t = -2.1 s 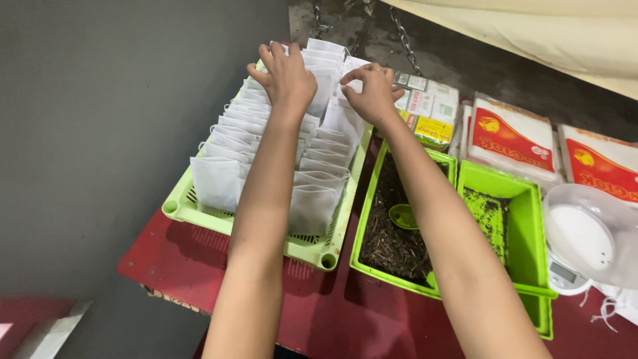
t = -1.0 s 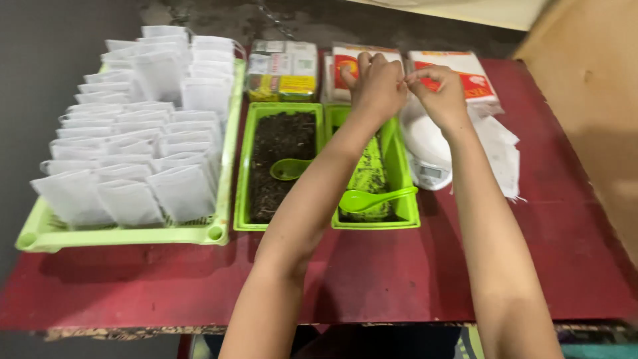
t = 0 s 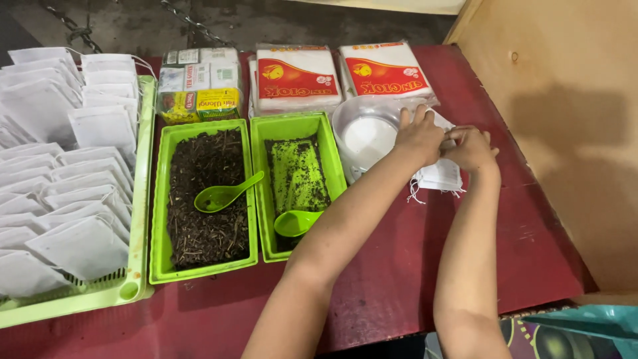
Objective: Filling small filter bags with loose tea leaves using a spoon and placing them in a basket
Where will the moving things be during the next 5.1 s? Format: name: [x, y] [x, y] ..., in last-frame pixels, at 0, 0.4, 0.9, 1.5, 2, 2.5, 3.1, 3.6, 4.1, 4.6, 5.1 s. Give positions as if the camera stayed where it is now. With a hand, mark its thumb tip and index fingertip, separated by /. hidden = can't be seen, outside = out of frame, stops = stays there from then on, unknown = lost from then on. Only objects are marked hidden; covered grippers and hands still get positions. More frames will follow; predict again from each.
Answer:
white drawstring filter bag: hidden [452, 146] [434, 103] [283, 121] [243, 158] [227, 161] [227, 168] [240, 167] [238, 171] [233, 173] [230, 169]
left hand: [437, 151]/[434, 137] [441, 141]/[436, 130] [420, 110]/[422, 97] [268, 125]/[262, 115] [239, 152]/[232, 142] [219, 153]/[212, 150] [218, 156]/[213, 152] [226, 166]/[206, 147] [215, 153]/[215, 154] [215, 154]/[222, 153] [216, 152]/[224, 154]
right hand: [436, 153]/[439, 140] [456, 132]/[455, 123] [449, 93]/[451, 88] [296, 138]/[290, 111] [247, 143]/[244, 139] [245, 152]/[235, 132] [245, 152]/[238, 141] [233, 154]/[251, 151] [244, 128]/[235, 133] [236, 158]/[233, 152] [235, 158]/[235, 151]

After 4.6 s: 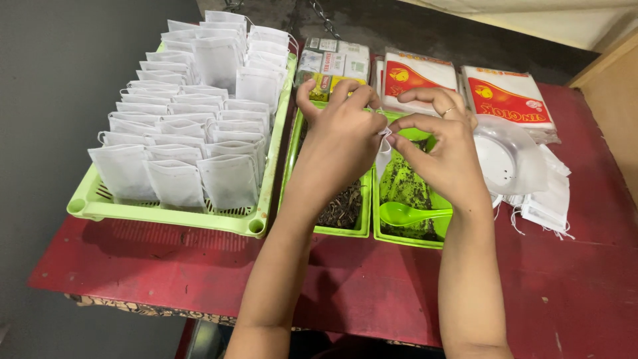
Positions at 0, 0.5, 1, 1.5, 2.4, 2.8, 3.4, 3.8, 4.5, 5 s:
white drawstring filter bag: [383, 152] [384, 147] [383, 134] [389, 147] [385, 151] [390, 139] [380, 145] [385, 136] [392, 130] [379, 145]
left hand: [371, 132]/[380, 132] [375, 130]/[384, 133] [396, 158]/[389, 113] [388, 141]/[374, 131] [383, 142]/[376, 136] [406, 163]/[400, 131] [374, 173]/[368, 158] [365, 140]/[361, 128] [377, 133]/[363, 131] [369, 154]/[360, 149]
right hand: [391, 139]/[391, 134] [393, 139]/[396, 133] [398, 135]/[405, 134] [406, 133]/[411, 129] [402, 140]/[400, 123] [410, 135]/[414, 128] [408, 136]/[411, 126] [429, 124]/[432, 110] [421, 128]/[426, 117] [409, 135]/[414, 128]

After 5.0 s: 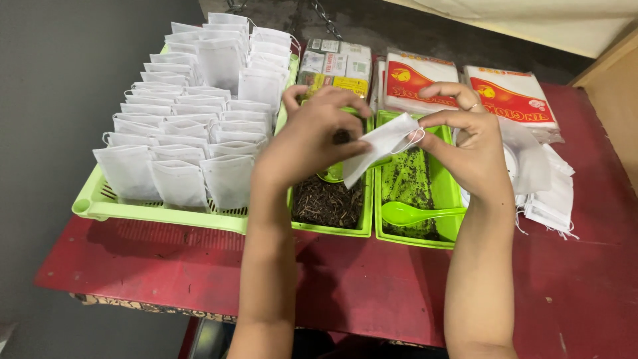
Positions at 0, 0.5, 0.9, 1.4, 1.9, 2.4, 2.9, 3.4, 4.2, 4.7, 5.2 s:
white drawstring filter bag: [380, 145] [367, 146] [329, 126] [335, 125] [332, 124] [332, 126] [328, 127] [318, 130] [334, 136] [344, 136] [339, 131]
green plastic spoon: [335, 175] [335, 175] [335, 175] [337, 158] [350, 146] [340, 165] [344, 170] [375, 138] [395, 119] [391, 115] [376, 104]
left hand: [370, 153]/[361, 148] [370, 178]/[364, 153] [319, 152]/[315, 136] [324, 151]/[320, 129] [324, 152]/[319, 129] [325, 153]/[315, 132] [321, 152]/[315, 132] [310, 154]/[305, 139] [320, 163]/[321, 145] [335, 167]/[325, 149] [336, 158]/[325, 149]
right hand: [410, 134]/[415, 127] [390, 136]/[392, 128] [374, 165]/[387, 158] [365, 160]/[369, 154] [360, 143]/[360, 147] [365, 163]/[367, 164] [370, 155]/[374, 156] [409, 126]/[414, 133] [444, 100]/[446, 113] [432, 100]/[435, 110] [423, 103]/[420, 109]

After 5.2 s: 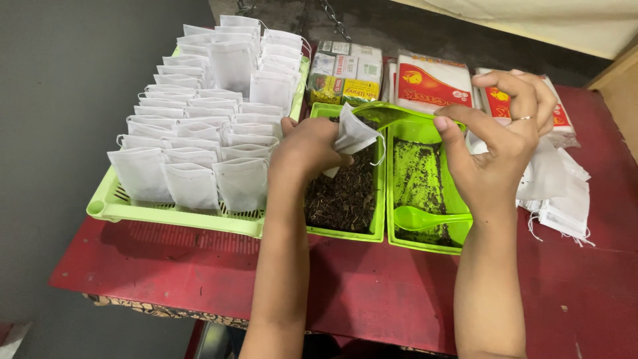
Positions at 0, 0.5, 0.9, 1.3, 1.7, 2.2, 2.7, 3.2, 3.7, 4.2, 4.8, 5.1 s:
white drawstring filter bag: [351, 136] [349, 136] [348, 135] [347, 131] [326, 123] [352, 117] [385, 119] [403, 137] [398, 126] [401, 107] [418, 86] [423, 91]
green plastic spoon: [401, 115] [402, 114] [399, 111] [407, 101] [393, 149] [368, 177] stops
left hand: [348, 162]/[336, 154] [347, 158]/[333, 154] [353, 155]/[334, 156] [351, 151]/[339, 149] [333, 147]/[306, 146] [360, 144]/[335, 141] [395, 154]/[367, 130] [407, 155]/[396, 136] [403, 164]/[390, 130] [402, 141]/[391, 127] [400, 142]/[387, 141] [412, 143]/[395, 135]
right hand: [442, 110]/[438, 115] [446, 110]/[441, 114] [442, 118]/[441, 116] [453, 115]/[451, 108] [419, 132]/[420, 140] [379, 158]/[387, 151] [410, 125]/[414, 130] [415, 139]/[409, 131] [436, 117]/[433, 121] [397, 152]/[398, 131] [405, 132]/[412, 125] [404, 142]/[405, 132]

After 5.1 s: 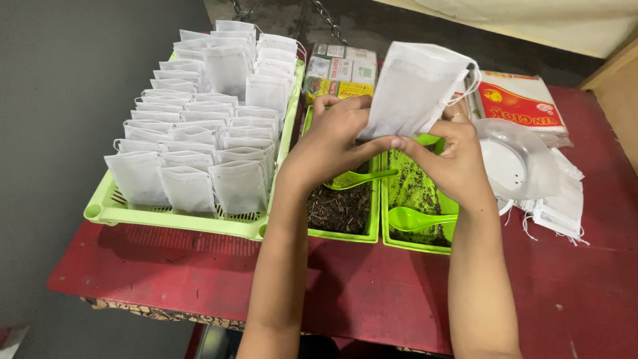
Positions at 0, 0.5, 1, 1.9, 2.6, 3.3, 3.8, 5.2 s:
white drawstring filter bag: [413, 92] [409, 93] [401, 109] [404, 114] [419, 109] [415, 112] [408, 135] [393, 145]
left hand: [403, 144]/[387, 136] [394, 135]/[376, 138] [387, 144]/[377, 140] [399, 153]/[389, 143] [399, 155]/[394, 138] [393, 141]/[387, 129] [394, 144]/[388, 135] [390, 139]/[389, 113]
right hand: [396, 142]/[397, 132] [398, 141]/[398, 127] [396, 142]/[395, 125] [401, 139]/[403, 133] [413, 131]/[413, 127] [403, 146]/[402, 132] [401, 163]/[409, 120] [402, 142]/[411, 135]

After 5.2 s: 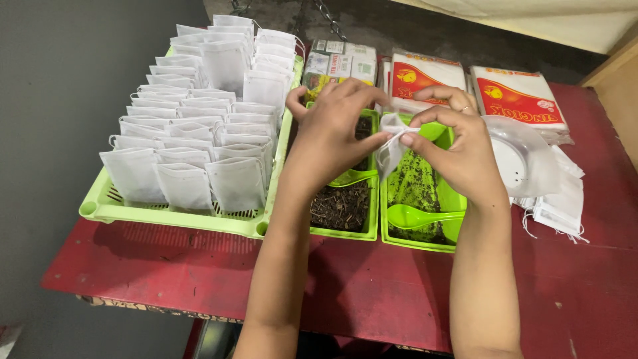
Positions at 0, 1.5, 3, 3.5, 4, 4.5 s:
white drawstring filter bag: [393, 142] [389, 139] [356, 133] [356, 135] [341, 138] [332, 140]
green plastic spoon: [358, 176] [358, 176] hidden [346, 165] [378, 148] [390, 142]
left hand: [389, 136]/[388, 109] [379, 173]/[373, 152] [337, 153]/[327, 150] [334, 152]/[327, 151] [322, 157]/[314, 153] [305, 157]/[305, 151]
right hand: [402, 139]/[410, 132] [413, 128]/[418, 123] [363, 152]/[366, 135] [374, 156]/[379, 147] [404, 129]/[407, 130] [425, 121]/[430, 126]

